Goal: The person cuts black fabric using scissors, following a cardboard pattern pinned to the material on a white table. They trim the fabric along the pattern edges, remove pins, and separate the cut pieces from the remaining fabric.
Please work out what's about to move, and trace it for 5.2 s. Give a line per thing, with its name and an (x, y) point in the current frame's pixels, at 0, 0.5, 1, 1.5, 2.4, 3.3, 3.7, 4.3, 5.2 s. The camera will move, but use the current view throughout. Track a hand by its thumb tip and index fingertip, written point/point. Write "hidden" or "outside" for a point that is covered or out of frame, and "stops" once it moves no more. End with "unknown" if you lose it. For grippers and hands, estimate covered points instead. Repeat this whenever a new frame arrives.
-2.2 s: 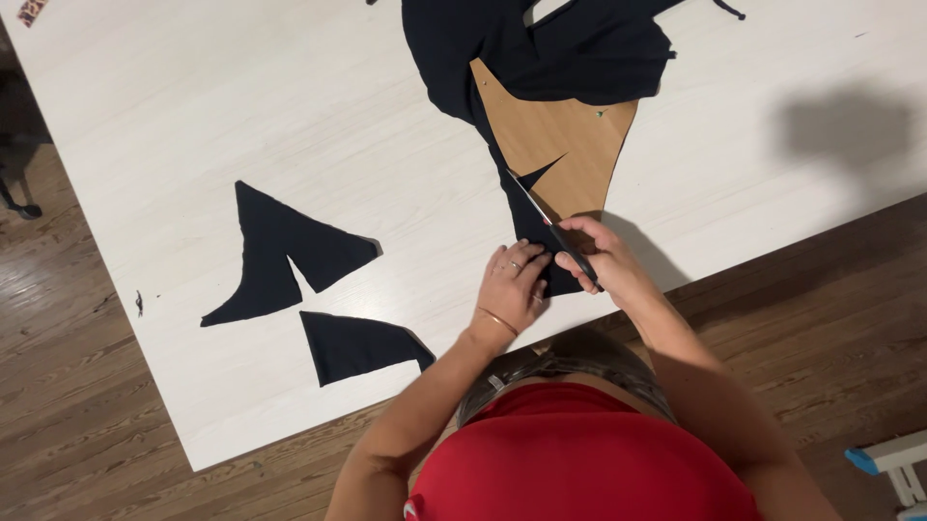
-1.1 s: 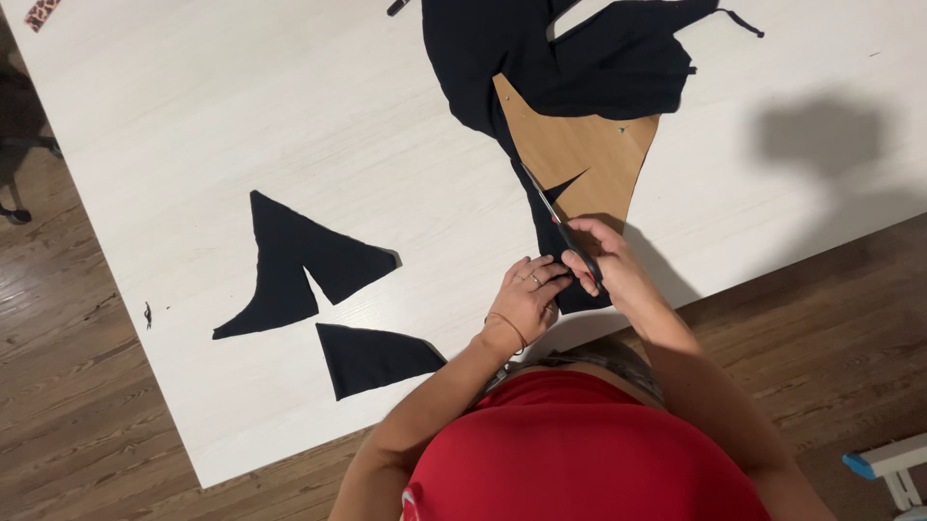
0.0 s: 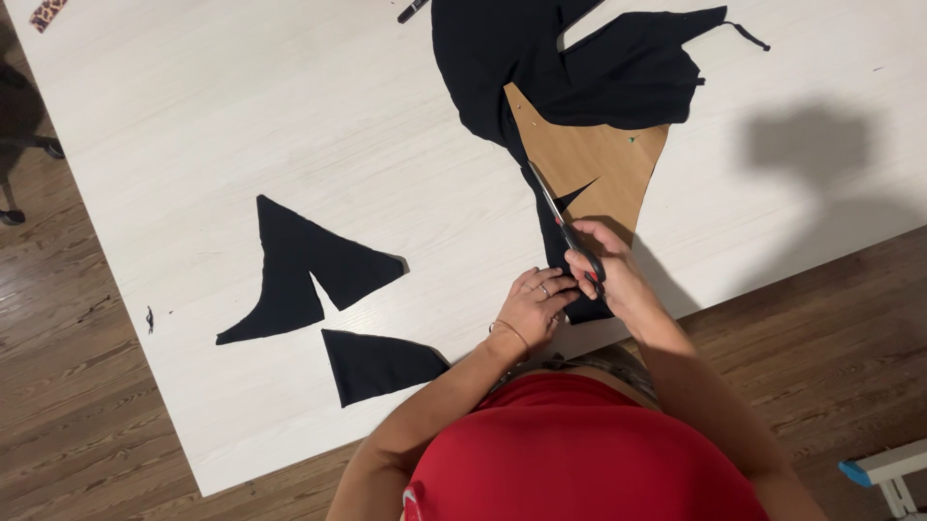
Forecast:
scissors with black and red handles: (565, 227) (559, 217) (552, 207) (712, 248) (604, 297) (635, 216) (549, 158) (557, 160) (621, 316)
large black fabric remnant: (550, 69) (552, 71) (553, 71) (551, 77) (564, 116) (513, 142) (484, 153) (495, 152) (494, 145)
left hand: (558, 306)/(577, 296) (562, 303)/(577, 299) (561, 305)/(579, 299) (476, 273)/(478, 264) (526, 141)/(508, 92) (508, 198)/(488, 156) (494, 221)/(469, 183) (483, 162)/(483, 166) (547, 278)/(547, 256)
right hand: (567, 253)/(570, 229) (558, 241)/(563, 218) (551, 232)/(556, 208) (678, 292)/(691, 250) (626, 329)/(625, 287) (633, 250)/(644, 206) (578, 185)/(572, 144) (587, 190)/(577, 145) (642, 346)/(624, 311)

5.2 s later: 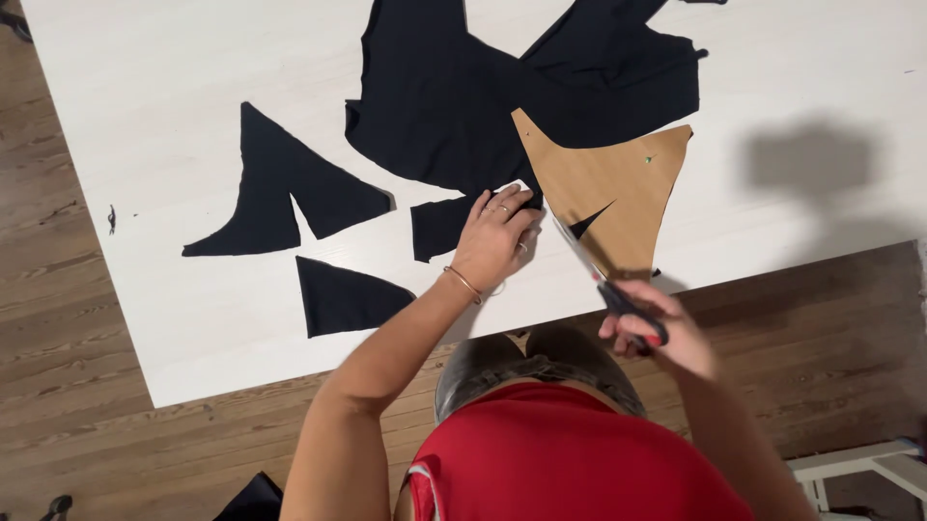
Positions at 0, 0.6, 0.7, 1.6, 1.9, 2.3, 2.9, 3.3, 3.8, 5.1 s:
scissors with black and red handles: (604, 284) (568, 244) (566, 240) (556, 219) (548, 206) (544, 197) (545, 198) (572, 254) (607, 278) (539, 179)
left hand: (536, 236)/(540, 214) (519, 239)/(544, 211) (519, 239)/(544, 212) (519, 237)/(543, 215) (518, 239)/(542, 215) (516, 241)/(542, 217) (501, 231)/(528, 213) (486, 177)/(490, 154) (501, 148)/(497, 103) (521, 171)/(518, 167)
right hand: (620, 316)/(608, 280) (571, 271)/(571, 243) (566, 267)/(568, 240) (556, 248)/(559, 222) (550, 232)/(553, 209) (544, 220)/(549, 200) (543, 217)/(548, 199) (575, 275)/(571, 248) (623, 310)/(614, 278) (539, 201)/(544, 179)

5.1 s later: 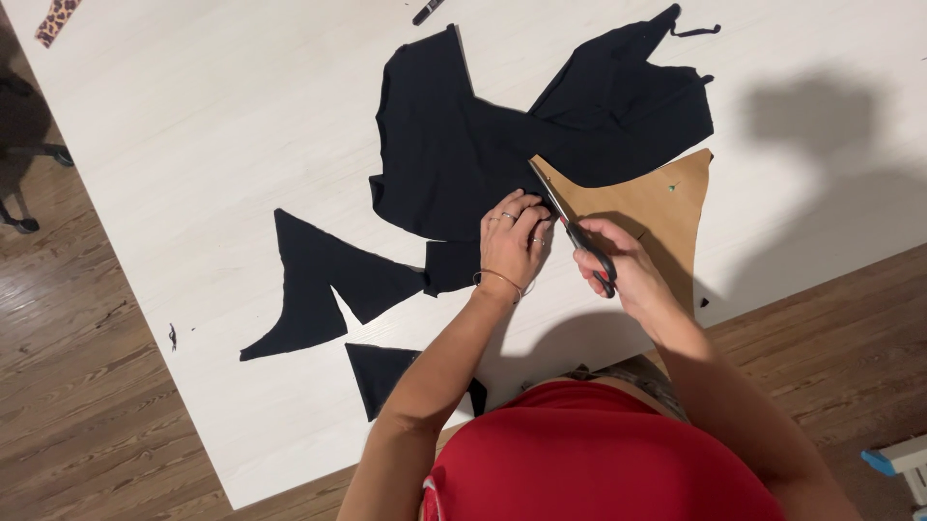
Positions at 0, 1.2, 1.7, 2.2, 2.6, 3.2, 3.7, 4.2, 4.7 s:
scissors with black and red handles: (571, 229) (554, 204) (548, 194) (641, 297) (760, 201) (812, 138) (834, 118) (845, 99) (732, 164)
left hand: (549, 222)/(546, 219) (549, 226)/(546, 223) (548, 227)/(544, 224) (467, 135)/(467, 122) (670, 240)/(661, 192) (711, 238)/(692, 209) (763, 228)/(739, 189) (773, 215)/(710, 203) (770, 232)/(721, 210)
right hand: (574, 251)/(575, 227) (554, 226)/(557, 205) (545, 218)/(550, 197) (651, 324)/(632, 281) (772, 252)/(764, 203) (863, 158)/(811, 139) (881, 112)/(827, 120) (911, 95)/(835, 112) (778, 167)/(727, 166)

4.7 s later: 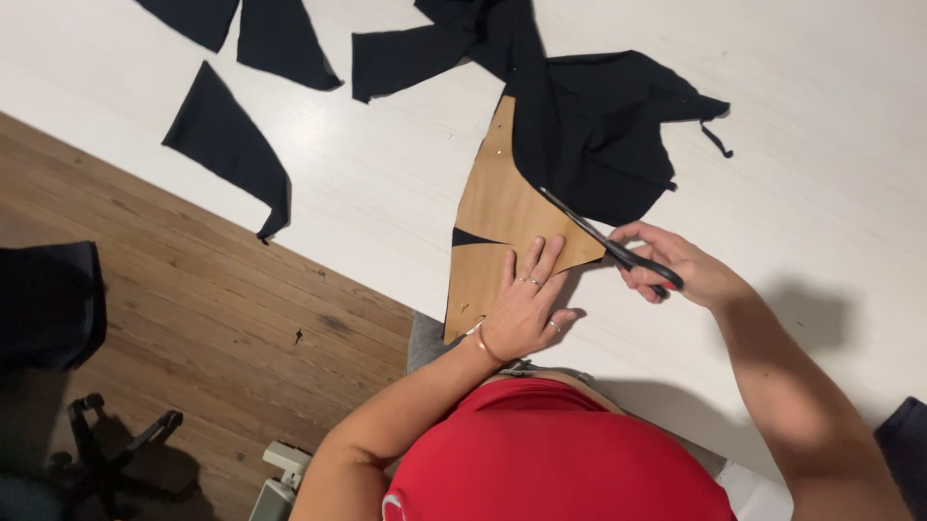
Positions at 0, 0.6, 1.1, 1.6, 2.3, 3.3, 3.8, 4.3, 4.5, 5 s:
scissors with black and red handles: (611, 246) (600, 237) (592, 234) (578, 223) (567, 218) (541, 201) (547, 203) (545, 227) (548, 236) (666, 247)
brown cardboard pattern with pinned fabric: (508, 230) (508, 229) (506, 229) (508, 226) (507, 224) (499, 215) (500, 210) (499, 207) (497, 204) (507, 221)
left hand: (579, 315)/(572, 271) (578, 313)/(573, 269) (578, 314)/(571, 269) (575, 318)/(568, 271) (565, 322)/(558, 259) (544, 318)/(534, 245) (534, 318)/(525, 245) (525, 311)/(515, 239) (525, 311)/(517, 242) (549, 312)/(575, 297)
right hand: (630, 277)/(609, 246) (610, 268)/(596, 235) (601, 265)/(589, 230) (594, 263)/(579, 223) (583, 253)/(568, 213) (559, 247)/(548, 204) (549, 248)/(544, 205) (529, 246)/(537, 209) (543, 261)/(546, 227) (656, 290)/(665, 255)

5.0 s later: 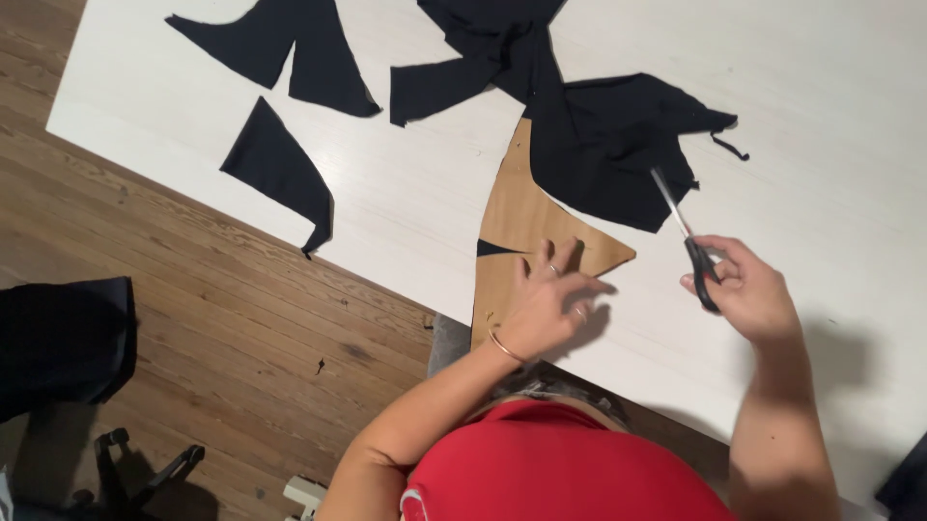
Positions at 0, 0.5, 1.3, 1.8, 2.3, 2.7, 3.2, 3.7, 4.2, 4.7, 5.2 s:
scissors with black and red handles: (691, 242) (638, 310) (551, 228) (546, 240) (529, 208) (524, 202) (513, 196) (516, 198) (514, 200) (508, 186) (504, 182)
brown cardboard pattern with pinned fabric: (530, 234) (541, 264) (541, 264) (519, 266) (516, 274) (515, 274) (508, 266) (507, 264) (507, 265) (499, 261) (498, 258)
large black fabric remnant: (549, 94) (546, 96) (527, 95) stops
left hand: (582, 307)/(607, 292) (572, 216)/(588, 208) (483, 144)/(492, 140) (515, 155)/(511, 159) (515, 165)/(513, 164) (513, 171)/(510, 169) (509, 172)/(508, 162) (512, 168)/(514, 158) (506, 158)/(510, 159) stops
right hand: (684, 283)/(690, 249) (648, 348)/(637, 306) (541, 274)/(558, 235) (527, 283)/(552, 250) (521, 259)/(539, 213) (522, 253)/(534, 206) (497, 243)/(522, 199) (507, 242)/(528, 200) (497, 245)/(522, 209) (484, 228)/(519, 195) (476, 224)/(513, 195)

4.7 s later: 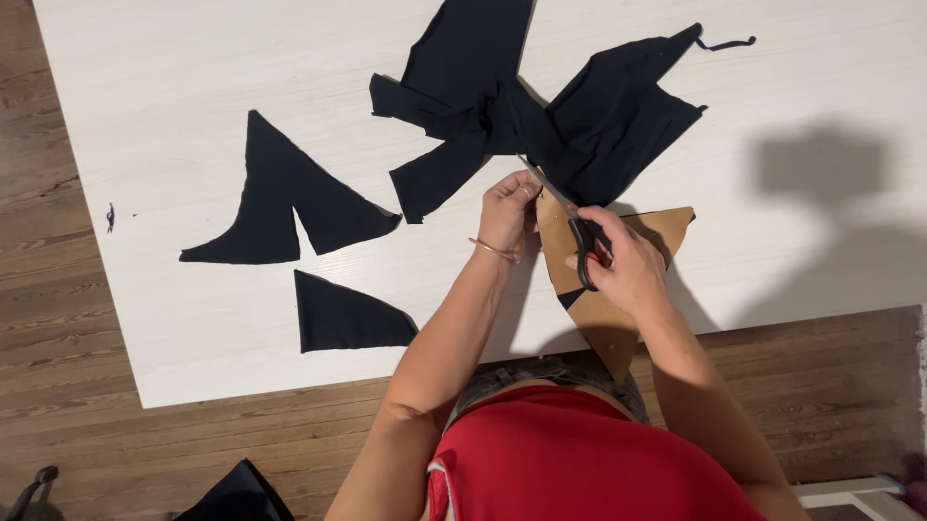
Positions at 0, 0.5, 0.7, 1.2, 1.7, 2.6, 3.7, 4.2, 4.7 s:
scissors with black and red handles: (572, 214) (570, 214) (567, 208) (614, 197) (582, 156) (508, 122) (759, 61) stops
brown cardboard pattern with pinned fabric: (574, 266) (571, 265) (571, 269) (611, 273) (617, 268) (552, 266) (577, 245) (585, 237) (603, 233)
large black fabric remnant: (536, 127) (536, 127) (536, 127) (536, 127) (536, 127) (536, 84) (829, 64) stops
left hand: (540, 187)/(545, 183) (538, 188)/(542, 185) (540, 189)/(544, 187) (535, 191)/(541, 194) (542, 190)/(548, 184) (454, 217)/(454, 212) (474, 278)/(468, 270) (478, 289)/(451, 281) (588, 221)/(566, 208)
right hand: (570, 260)/(581, 212) (564, 263)/(577, 216) (564, 253)/(573, 208) (651, 214)/(609, 200) (613, 142)/(583, 161) (540, 151)/(523, 111) (554, 186)/(555, 180) (587, 161)/(581, 158) (564, 185)/(563, 195)

